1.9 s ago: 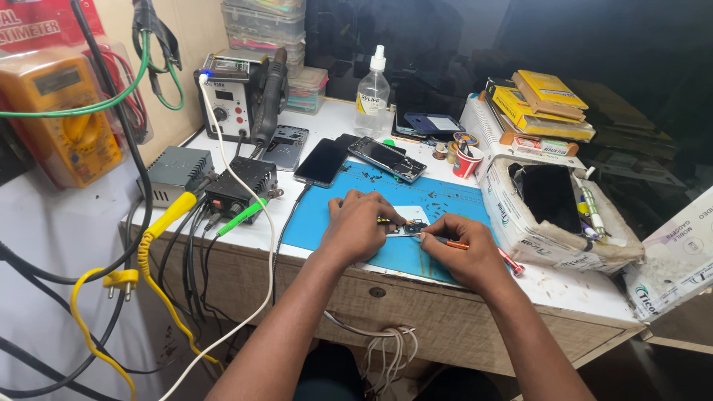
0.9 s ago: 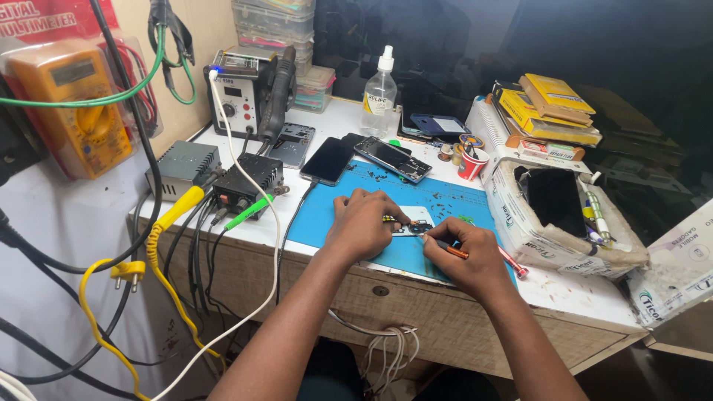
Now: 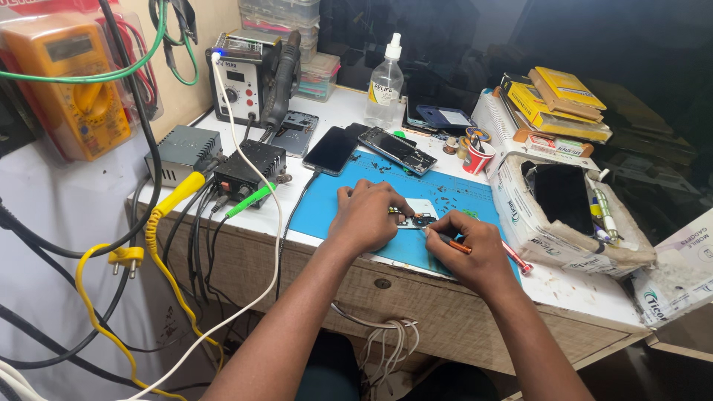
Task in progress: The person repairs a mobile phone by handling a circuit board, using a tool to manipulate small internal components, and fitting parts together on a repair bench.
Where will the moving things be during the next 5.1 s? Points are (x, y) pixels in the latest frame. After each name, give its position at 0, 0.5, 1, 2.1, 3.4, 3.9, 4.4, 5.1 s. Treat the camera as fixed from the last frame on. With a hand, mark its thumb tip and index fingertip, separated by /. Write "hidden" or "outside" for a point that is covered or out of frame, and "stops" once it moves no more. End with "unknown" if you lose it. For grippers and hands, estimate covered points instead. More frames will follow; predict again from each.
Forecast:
orange-handled precision knife: (450, 242) (448, 236) (450, 238) (449, 233) (443, 233) (439, 229) (449, 220) (446, 225)
left hand: (400, 220)/(410, 220) (399, 219)/(409, 219) (396, 217)/(408, 219) (395, 218)/(408, 219) (398, 218)/(402, 209) stops
right hand: (429, 237)/(433, 234) (426, 230)/(430, 228) (428, 233)/(433, 233) (424, 227)/(429, 228) (422, 226)/(428, 227) (417, 224)/(424, 222) (427, 209)/(432, 210) (425, 221)/(432, 222)

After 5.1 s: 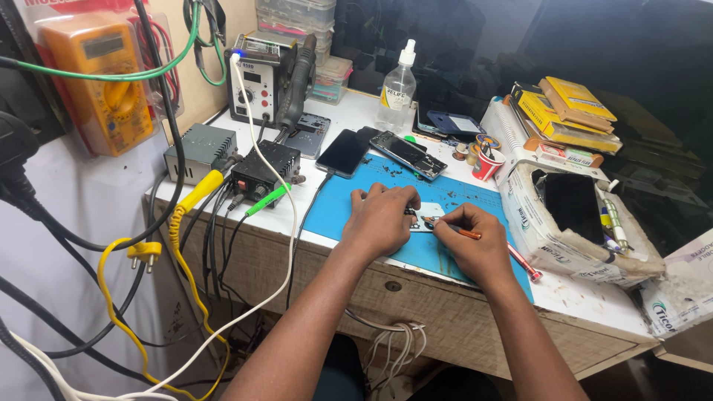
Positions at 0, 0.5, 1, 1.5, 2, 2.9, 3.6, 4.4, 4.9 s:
orange-handled precision knife: (458, 229) (459, 225) (470, 223) (474, 223) (468, 225) (462, 228) (456, 228) stops
white patterned phone back cover: (417, 217) (418, 216) (426, 217) (426, 217) (422, 216) (377, 207) (421, 214) stops
left hand: (412, 220)/(414, 210) (412, 221)/(413, 209) (424, 218)/(420, 208) (412, 210)/(421, 201) (419, 193)/(406, 202) (468, 177)/(483, 166) (412, 203)/(415, 202) stops
right hand: (438, 225)/(443, 227) (436, 218)/(443, 217) (448, 213)/(450, 216) (451, 211)/(454, 214) (446, 217)/(448, 219) (445, 224)/(446, 224) (439, 223)/(439, 218) stops

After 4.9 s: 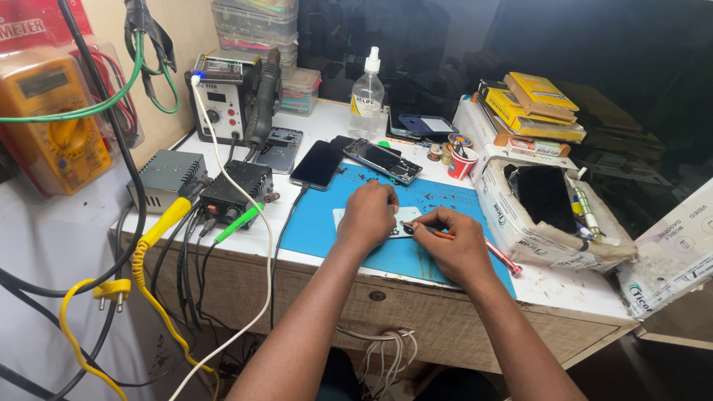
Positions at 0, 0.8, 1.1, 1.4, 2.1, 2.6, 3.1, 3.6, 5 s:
orange-handled precision knife: (433, 231) (441, 227) (451, 221) (473, 214) (501, 212) (497, 215) (473, 221) (504, 219) (503, 222)
white patterned phone back cover: (398, 223) (400, 223) (401, 226) (397, 222) (385, 224) (386, 202) (467, 147) (437, 166) (439, 178)
opened phone chassis with battery: (382, 160) (382, 160) (382, 160) (382, 160) (382, 160) (382, 160) (382, 160) (382, 160) (409, 139)
left hand: (390, 207)/(393, 209) (394, 200)/(395, 200) (412, 217)/(415, 202) (407, 199)/(404, 199) (401, 240)/(375, 198) (387, 185)/(380, 180) (464, 150)/(457, 147) (444, 160)/(438, 166) (390, 123)/(383, 133)
right hand: (416, 228)/(417, 225) (423, 220)/(424, 223) (434, 211)/(431, 216) (460, 199)/(455, 201) (493, 194)/(487, 197) (490, 196)/(484, 200) (455, 203)/(452, 209) (500, 196)/(496, 201) (498, 197)/(494, 202)

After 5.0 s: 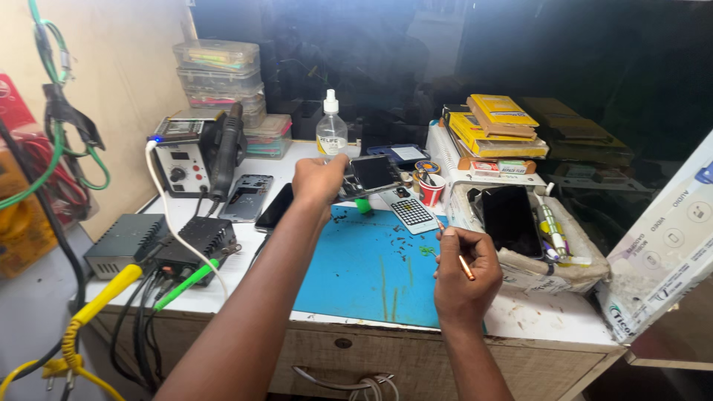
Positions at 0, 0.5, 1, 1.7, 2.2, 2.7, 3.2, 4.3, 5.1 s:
orange-handled precision knife: (458, 256) (445, 256) (424, 290) (431, 296) (429, 297) (423, 300) stops
opened phone chassis with battery: (365, 177) (350, 261) (354, 266) stops
left hand: (344, 163)/(341, 173) (353, 217)/(333, 207) (372, 245)/(330, 222) (376, 246)/(344, 221) (379, 248)/(350, 222) stops
right hand: (449, 231)/(448, 236) (431, 233)/(427, 236) (402, 284)/(401, 282) (407, 290)/(411, 296) (407, 291)/(409, 297) (399, 296)/(403, 300) stops

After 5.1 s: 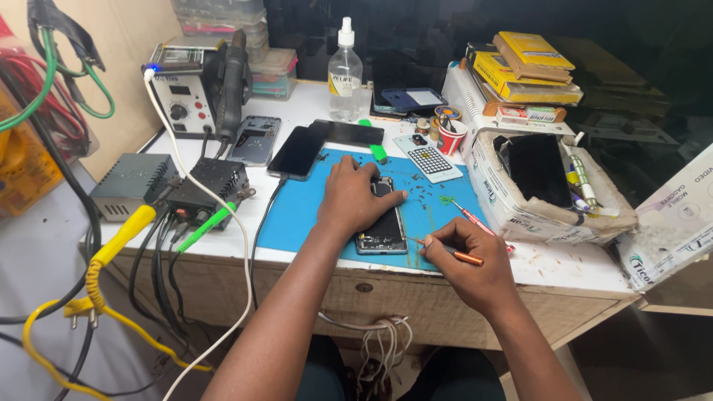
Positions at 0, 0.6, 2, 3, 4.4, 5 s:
orange-handled precision knife: (450, 251) (467, 250) (453, 243) (455, 242) (452, 246) (450, 248)
opened phone chassis with battery: (381, 218) (391, 213) (387, 203) (390, 185) (390, 185) (386, 199)
left hand: (404, 199)/(373, 174) (420, 261)/(383, 194) (416, 252)/(394, 205) (333, 153)/(303, 135) (354, 165)/(342, 147) (394, 202)/(391, 189)
right hand: (428, 243)/(431, 249) (445, 248)/(443, 237) (430, 237)/(429, 238) (432, 235)/(429, 235) (428, 243)/(427, 241) (430, 243)/(430, 248)

